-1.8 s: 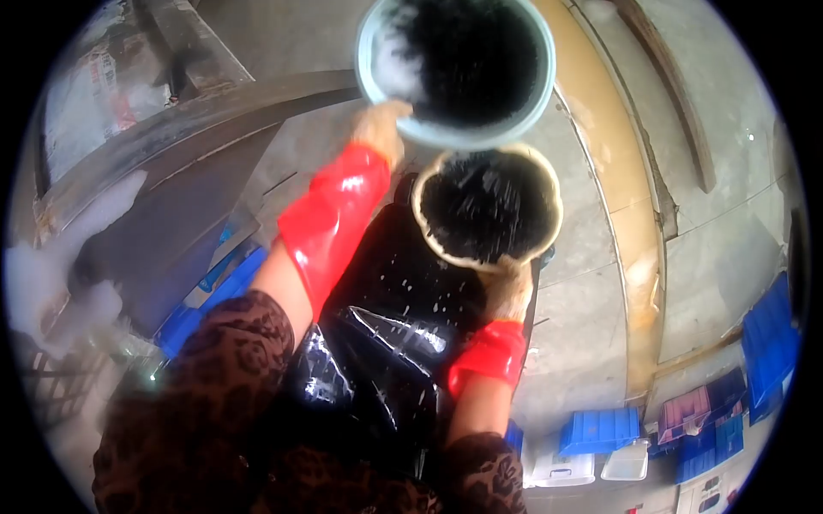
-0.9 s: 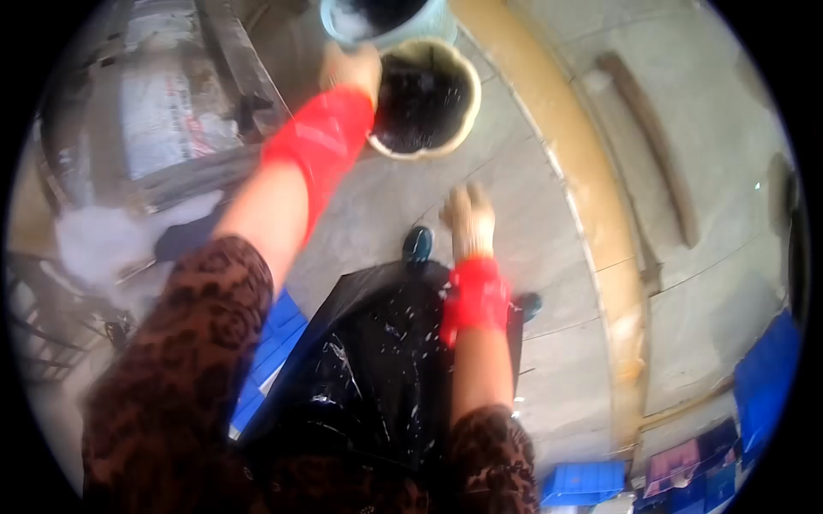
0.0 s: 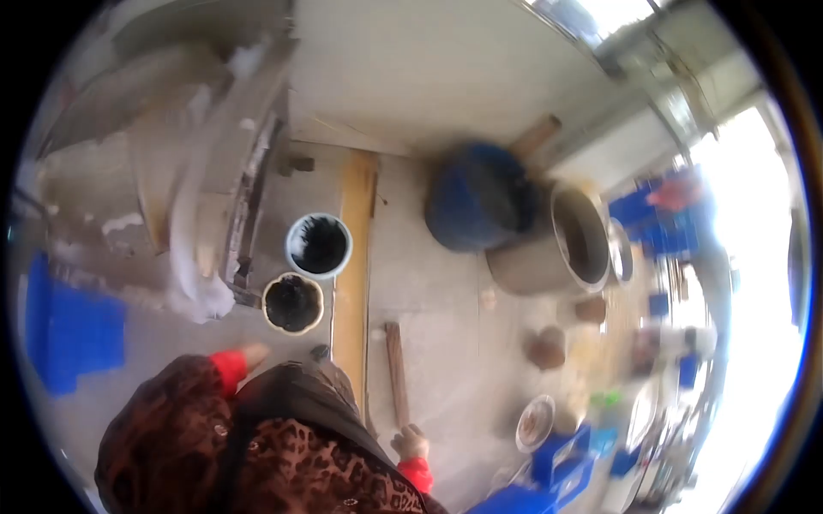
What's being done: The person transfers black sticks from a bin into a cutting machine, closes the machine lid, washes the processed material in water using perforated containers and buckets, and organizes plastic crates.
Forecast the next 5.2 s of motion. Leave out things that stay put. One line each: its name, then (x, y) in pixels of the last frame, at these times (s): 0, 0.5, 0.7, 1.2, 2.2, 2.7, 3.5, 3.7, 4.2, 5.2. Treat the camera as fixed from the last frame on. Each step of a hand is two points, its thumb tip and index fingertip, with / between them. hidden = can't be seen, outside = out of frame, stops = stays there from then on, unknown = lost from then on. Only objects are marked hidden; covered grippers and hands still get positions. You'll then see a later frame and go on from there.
left hand: (274, 364)/(273, 367) (285, 164)/(298, 168) (254, 122)/(266, 135) (258, 109)/(269, 123) (259, 101)/(279, 119) (306, 107)/(310, 113) (477, 161)/(479, 167) (491, 182)/(490, 186) (461, 214)/(457, 215) (463, 206)/(457, 208)
right hand: (406, 431)/(410, 433) (447, 315)/(447, 321) (461, 257)/(461, 263) (380, 106)/(381, 113) (298, 31)/(301, 34) (440, 183)/(436, 187) (518, 224)/(518, 224) (519, 218)/(519, 222) (504, 231)/(504, 232) (505, 232)/(507, 236)

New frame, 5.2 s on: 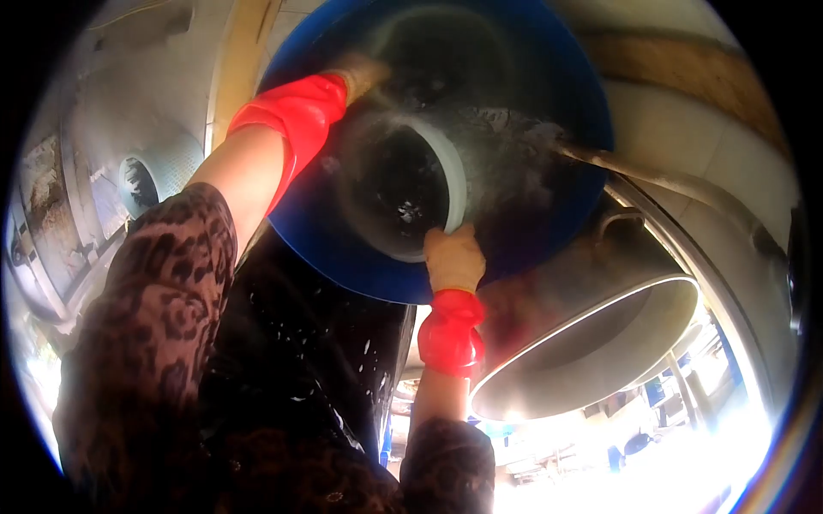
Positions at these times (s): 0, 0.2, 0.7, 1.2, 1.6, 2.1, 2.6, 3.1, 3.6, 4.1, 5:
green scalloped basket of black sticks: (441, 62) (465, 68) (449, 54) (402, 57) (401, 59) (109, 117) (149, 291) (216, 375) (260, 381) (267, 309) (270, 293)
pale mint round basket of black sticks: (403, 186) (396, 188) (388, 228) (384, 277) (390, 275) (287, 266) (271, 284) (205, 365) (255, 335) (263, 284) (264, 265)
left hand: (387, 77)/(376, 74) (403, 78)/(388, 71) (387, 75)/(363, 90) (295, 158)/(284, 178) (298, 178)/(296, 202) (49, 355)/(53, 338) (139, 396)/(139, 390) (202, 423)/(208, 421) (250, 424)/(254, 422) (252, 358)/(255, 355) (238, 400)/(245, 396)
right hand: (441, 242)/(460, 241) (434, 256)/(466, 239) (424, 356)/(470, 316) (446, 418)/(483, 376) (452, 415)/(487, 376) (320, 445)/(343, 416) (248, 461)/(265, 442) (186, 458)/(189, 452) (237, 404)/(241, 397) (238, 337)/(245, 335) (257, 364)/(267, 360)

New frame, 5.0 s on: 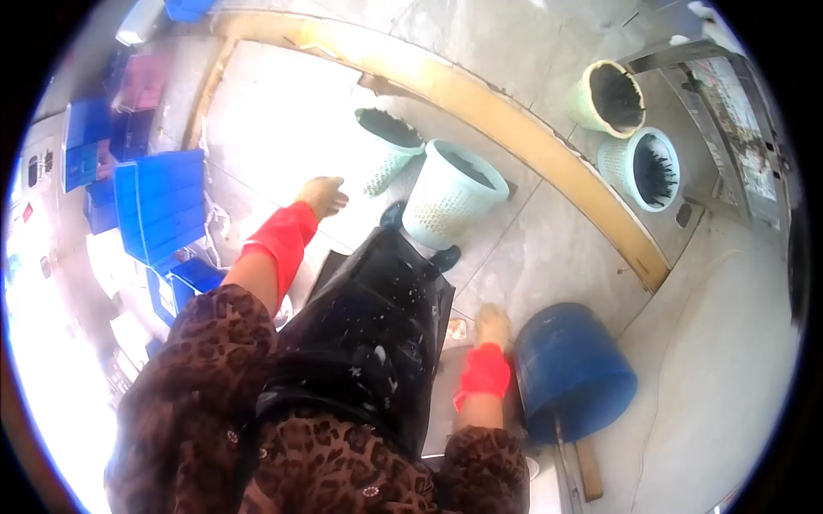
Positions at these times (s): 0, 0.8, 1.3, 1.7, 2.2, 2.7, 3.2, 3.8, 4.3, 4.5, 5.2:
brown bucket with red handle grip: hidden (352, 391) (352, 391) (352, 391) (352, 391) (352, 391) (352, 391) (345, 397) (359, 444) (349, 477) outside
left hand: (341, 184)/(344, 194) (346, 445)/(337, 439) outside outside/(431, 506) (463, 474)/(470, 476) (437, 463)/(437, 457) (433, 506)/(430, 496) (396, 482)/(399, 475) (407, 495)/(413, 491) (440, 503)/(428, 499) outside
right hand: (485, 313)/(480, 319) (304, 462)/(299, 455) (304, 464)/(305, 459) (355, 513)/(356, 511) (441, 486)/(443, 489) (448, 471)/(449, 469) (376, 508)/(378, 506) (327, 407)/(325, 408) (336, 457)/(334, 451) (328, 483)/(328, 480) outside

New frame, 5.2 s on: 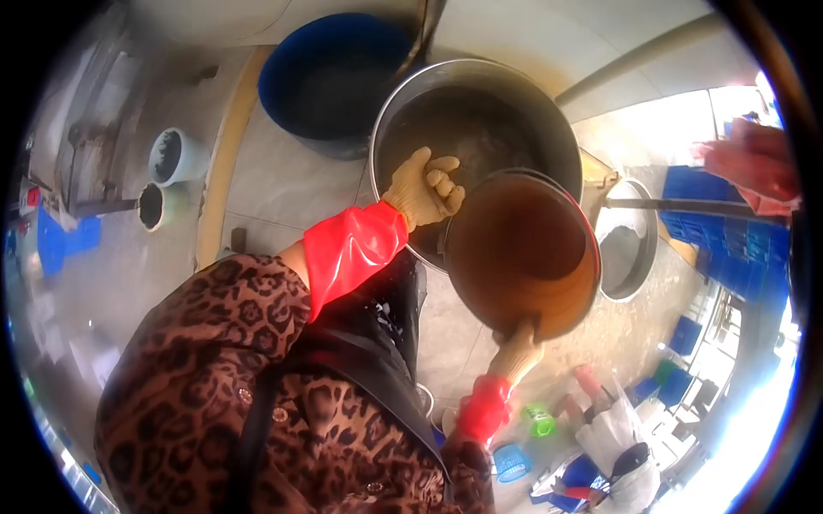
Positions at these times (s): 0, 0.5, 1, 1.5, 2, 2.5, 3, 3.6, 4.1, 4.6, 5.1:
brown bucket with red handle grip: (522, 254) (516, 176) (464, 162) (445, 183) (468, 195) (364, 207) (148, 198) (117, 190) (105, 202) (89, 228) (95, 210)
left hand: (427, 158)/(449, 169) (419, 135)/(431, 151) (410, 148)/(404, 155) (415, 170)/(408, 164) (430, 178)/(423, 179) (305, 212)/(307, 208) (130, 219)/(141, 223) (102, 210)/(114, 216) (102, 234)/(114, 233) (89, 253)/(99, 253) (99, 231)/(108, 232)
right hand: (532, 325)/(533, 318) (540, 207)/(553, 205) (462, 195)/(483, 179) (471, 209)/(469, 210) (503, 235)/(502, 231) (460, 249)/(465, 224) (181, 172)/(187, 165) (133, 161)/(138, 158) (123, 159)/(125, 158) (94, 191)/(99, 188) (109, 164)/(113, 161)

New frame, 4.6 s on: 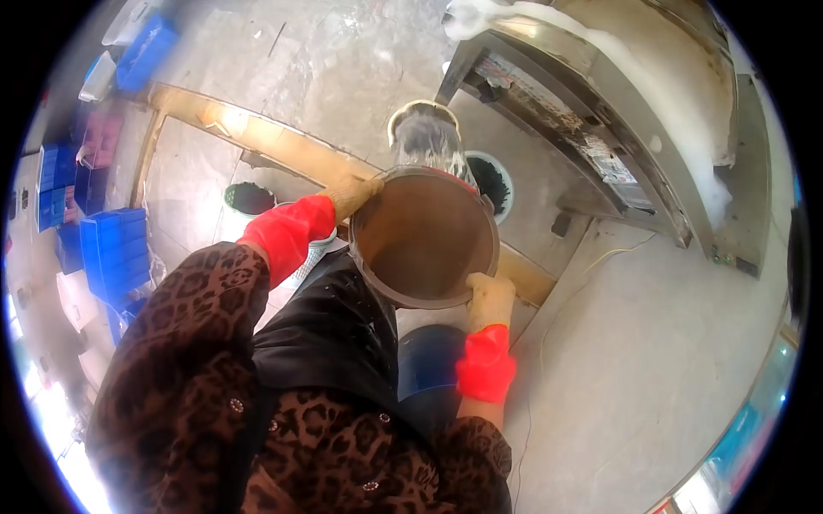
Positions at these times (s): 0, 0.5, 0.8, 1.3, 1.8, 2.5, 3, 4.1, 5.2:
light blue round basket of black sticks: (482, 188) (482, 188) (482, 188) (482, 188) (482, 188) (482, 188) (479, 203) (492, 201) (491, 223)
yellow scalloped basket of black sticks: (424, 132) (424, 132) (424, 132) (424, 132) (424, 132) (424, 132) (424, 132) (424, 132) (444, 149)
brown bucket with red handle grip: (423, 238) (446, 297) (474, 323) (488, 354) (461, 355) (315, 362) (274, 403) stops
left hand: (382, 190)/(375, 204) (413, 225)/(403, 238) (434, 242)/(428, 257) (450, 286)/(445, 300) (452, 316)/(444, 332) (499, 199)/(499, 194) (494, 200)/(494, 195) (401, 125)/(394, 118) (424, 153)/(422, 155)
right hand: (478, 291)/(477, 291) (495, 325)/(498, 324) (535, 312)/(531, 315) (564, 320)/(563, 324) (553, 352)/(552, 353) (376, 349)/(377, 349) (434, 339)/(423, 340) (479, 237)/(483, 239) (479, 249)/(477, 251)

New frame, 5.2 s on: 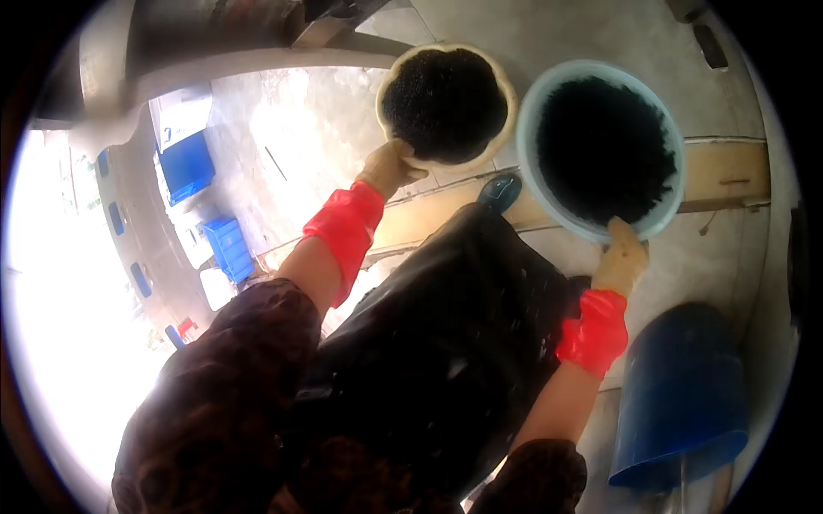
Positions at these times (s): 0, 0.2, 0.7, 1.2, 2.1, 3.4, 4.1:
light blue round basket of black sticks: (602, 152) (632, 237) (594, 409) (560, 442) (574, 485) outside (687, 505)
yellow scalloped basket of black sticks: (445, 107) (458, 100) (484, 60) (596, 159) (726, 479) (741, 418) hidden
left hand: (405, 158)/(411, 159) (420, 147)/(426, 152) (449, 95)/(445, 103) (609, 196)/(575, 170) unknown
right hand: (618, 229)/(620, 225) (634, 311)/(628, 313) (562, 461)/(557, 458) (519, 473)/(519, 468) outside/(529, 512) outside outside

